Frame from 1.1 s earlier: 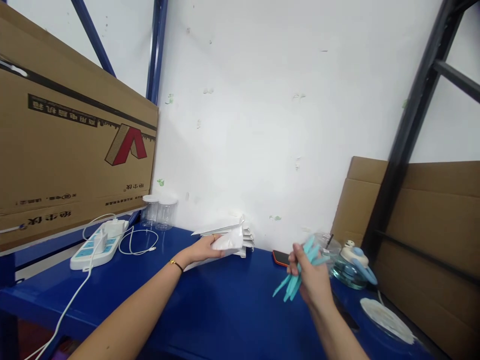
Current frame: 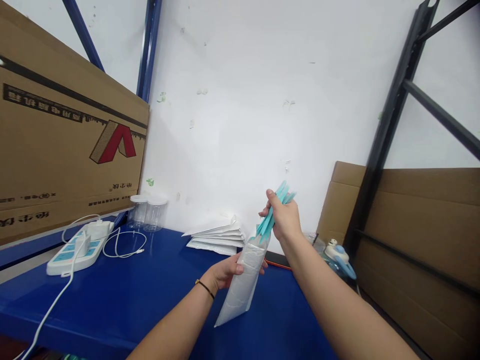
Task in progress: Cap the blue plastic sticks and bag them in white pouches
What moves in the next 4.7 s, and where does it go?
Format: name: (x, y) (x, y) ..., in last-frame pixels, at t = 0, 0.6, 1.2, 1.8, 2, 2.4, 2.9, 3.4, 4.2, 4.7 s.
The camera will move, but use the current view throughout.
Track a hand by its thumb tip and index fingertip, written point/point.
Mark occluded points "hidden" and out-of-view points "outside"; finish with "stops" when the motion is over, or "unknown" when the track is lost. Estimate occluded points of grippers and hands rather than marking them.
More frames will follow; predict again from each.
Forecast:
white padded pouch: (242, 283) (242, 288) (252, 282) (255, 261) (258, 258) (261, 254) (266, 255) stops
bunch of blue plastic sticks: (273, 213) (266, 232) hidden hidden hidden hidden hidden hidden hidden hidden
white padded pouch: (212, 228) (212, 228) (212, 228) (212, 228) (212, 228) (212, 228) (209, 225) (214, 253) (208, 229) (171, 256)
left hand: (244, 273)/(265, 262) (241, 266)/(264, 264) (249, 264)/(255, 259) (246, 262)/(252, 265) (218, 242)/(219, 238) (214, 242)/(212, 243) (204, 234)/(207, 240) (206, 234)/(208, 233) (210, 212)/(207, 208) (199, 270)/(204, 242)
right hand: (267, 190)/(270, 202) (251, 224)/(256, 228) (260, 242)/(257, 236) (288, 240)/(286, 247) unknown

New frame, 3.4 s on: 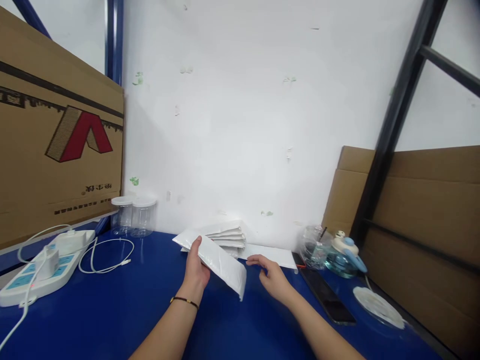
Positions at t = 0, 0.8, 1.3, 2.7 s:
white padded pouch: (212, 259) (203, 234) (160, 268) (153, 278)
left hand: (201, 238)/(203, 236) (203, 214)/(199, 208) (195, 281)/(200, 247) (232, 277)/(232, 271)
right hand: (261, 275)/(248, 259) (244, 297)/(241, 275) (261, 277)/(256, 267) (264, 275)/(262, 276)

